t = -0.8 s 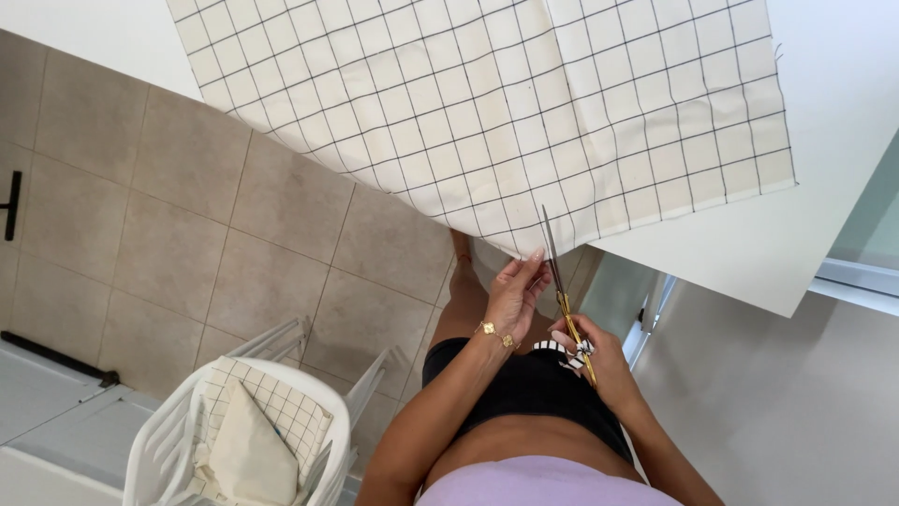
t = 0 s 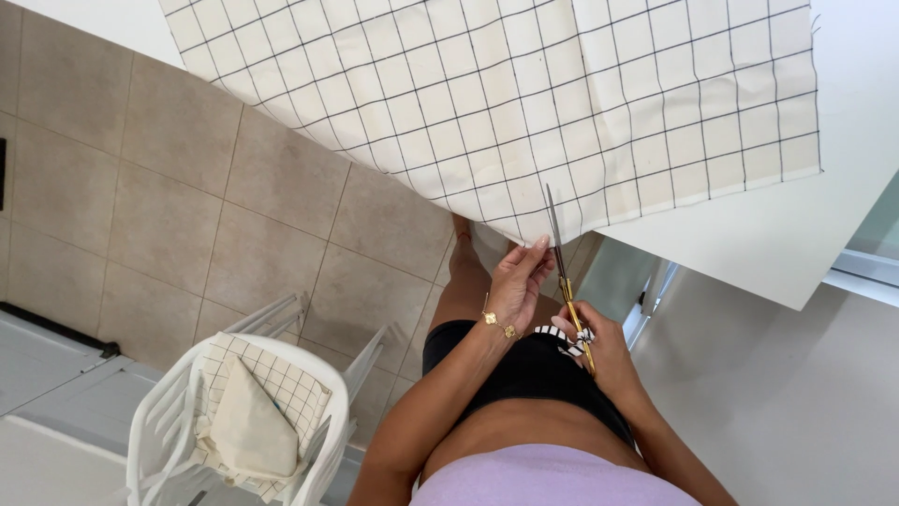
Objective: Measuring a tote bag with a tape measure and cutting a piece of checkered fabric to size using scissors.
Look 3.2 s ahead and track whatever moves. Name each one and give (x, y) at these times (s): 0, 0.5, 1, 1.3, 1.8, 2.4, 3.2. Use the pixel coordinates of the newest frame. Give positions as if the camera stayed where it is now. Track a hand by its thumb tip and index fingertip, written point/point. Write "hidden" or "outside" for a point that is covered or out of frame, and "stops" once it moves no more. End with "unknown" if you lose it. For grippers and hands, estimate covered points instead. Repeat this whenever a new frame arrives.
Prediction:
gold-handled scissors: (565, 284) (566, 286) (564, 285) (561, 268) (558, 259) (558, 251) (552, 230)
right hand: (553, 318)/(559, 323) (550, 322)/(559, 325) (558, 323)/(564, 329) (553, 304)/(558, 312) (551, 293)/(558, 304) (552, 290)/(557, 300) (566, 289)/(547, 277)

